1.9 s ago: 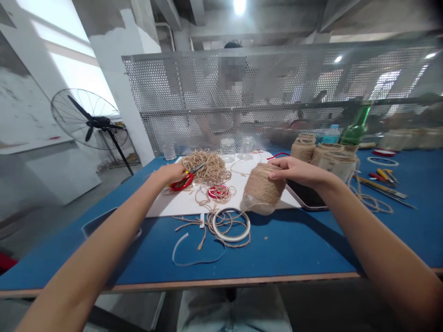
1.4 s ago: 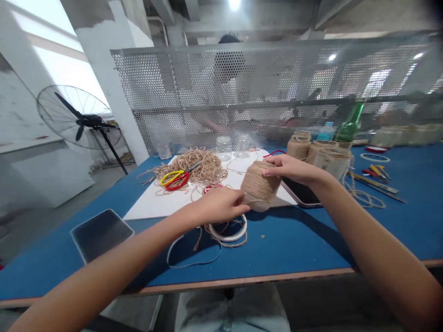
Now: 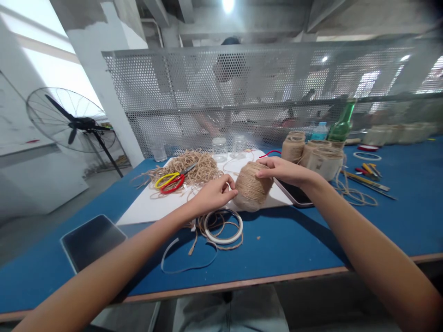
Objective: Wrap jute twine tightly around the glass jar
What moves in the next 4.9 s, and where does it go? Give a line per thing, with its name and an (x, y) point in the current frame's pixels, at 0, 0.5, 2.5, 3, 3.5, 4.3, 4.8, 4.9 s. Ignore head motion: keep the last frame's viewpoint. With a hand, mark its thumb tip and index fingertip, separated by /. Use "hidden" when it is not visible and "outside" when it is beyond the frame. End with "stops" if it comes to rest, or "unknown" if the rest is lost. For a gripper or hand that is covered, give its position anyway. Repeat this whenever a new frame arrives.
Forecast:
left hand: (237, 192)/(235, 189) (238, 194)/(237, 182) (247, 195)/(236, 181) (245, 200)/(235, 176) (250, 207)/(235, 176) (247, 207)/(240, 173) (239, 200)/(235, 176) (239, 199)/(235, 177)
right hand: (257, 176)/(255, 177) (261, 181)/(253, 178) (256, 167)/(255, 178) (256, 169)/(257, 179) (258, 174)/(263, 182) (253, 170)/(254, 183) stops

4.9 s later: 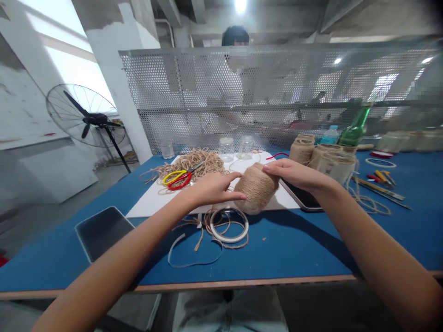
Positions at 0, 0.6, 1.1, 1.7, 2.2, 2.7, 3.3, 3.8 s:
left hand: (246, 198)/(242, 177) (251, 198)/(242, 180) (256, 202)/(246, 181) (247, 199)/(237, 190) (247, 196)/(232, 187) (247, 194)/(236, 185) (252, 198)/(237, 187) (258, 203)/(236, 190)
right hand: (264, 169)/(261, 181) (264, 167)/(261, 178) (263, 164)/(264, 177) (264, 166)/(262, 177) (264, 167)/(263, 179) (266, 164)/(265, 176) (265, 160)/(280, 174) (262, 164)/(264, 176)

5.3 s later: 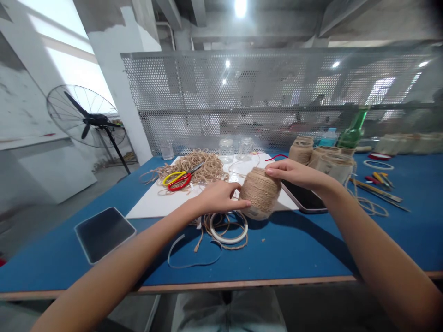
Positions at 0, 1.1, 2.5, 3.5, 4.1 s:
twine-wrapped glass jar: (260, 193) (261, 194) (254, 185) stops
left hand: (251, 204)/(241, 194) (244, 202)/(239, 191) (239, 190)/(234, 184) (240, 190)/(238, 188) (245, 193)/(237, 186)
right hand: (267, 172)/(276, 183) (263, 170)/(267, 181) (264, 169)/(270, 178) (265, 170)/(269, 180) (265, 161)/(258, 174)

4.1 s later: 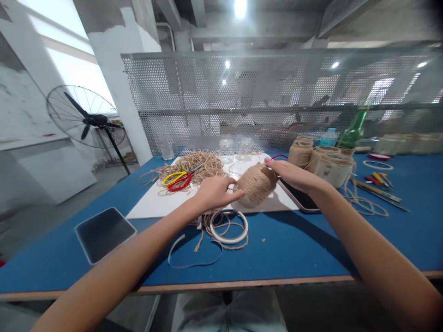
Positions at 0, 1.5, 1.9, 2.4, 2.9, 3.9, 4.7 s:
left hand: (244, 193)/(236, 186) (243, 194)/(232, 190) (240, 190)/(229, 190) (241, 192)/(233, 193) (242, 196)/(231, 189) (238, 192)/(228, 190) (235, 183)/(228, 185)
right hand: (264, 161)/(257, 174) (264, 172)/(254, 177) (264, 172)/(255, 178) (264, 171)/(263, 181) (266, 175)/(272, 183) (262, 172)/(258, 181) (263, 172)/(261, 181)

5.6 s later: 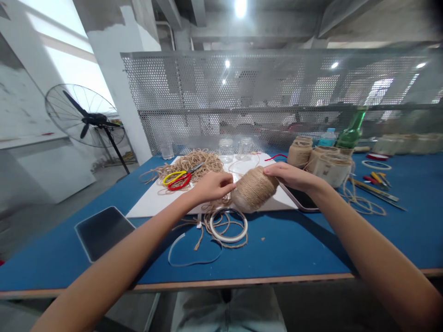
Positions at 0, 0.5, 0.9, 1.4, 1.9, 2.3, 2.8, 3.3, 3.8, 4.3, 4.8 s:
left hand: (235, 187)/(228, 190) (244, 200)/(249, 167) (246, 207)/(255, 168) (247, 205)/(254, 167) (254, 207)/(254, 167) (252, 205)/(254, 169) (244, 202)/(243, 175) (245, 198)/(240, 164) (247, 202)/(243, 169) (253, 207)/(251, 169) (241, 198)/(249, 171)

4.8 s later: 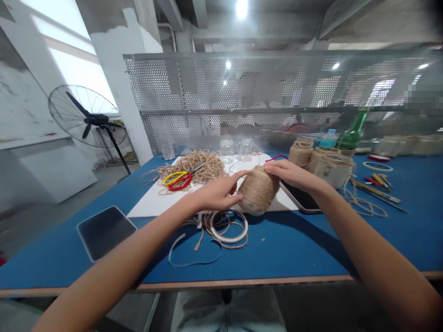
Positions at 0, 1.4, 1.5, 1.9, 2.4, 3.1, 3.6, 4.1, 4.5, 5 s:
left hand: (242, 199)/(250, 172) (240, 198)/(242, 168) (240, 198)/(242, 169) (241, 198)/(244, 170) (242, 196)/(245, 173) (244, 195)/(245, 174) (241, 196)/(244, 178) (241, 195)/(245, 184) (240, 196)/(244, 186) (241, 196)/(242, 189)

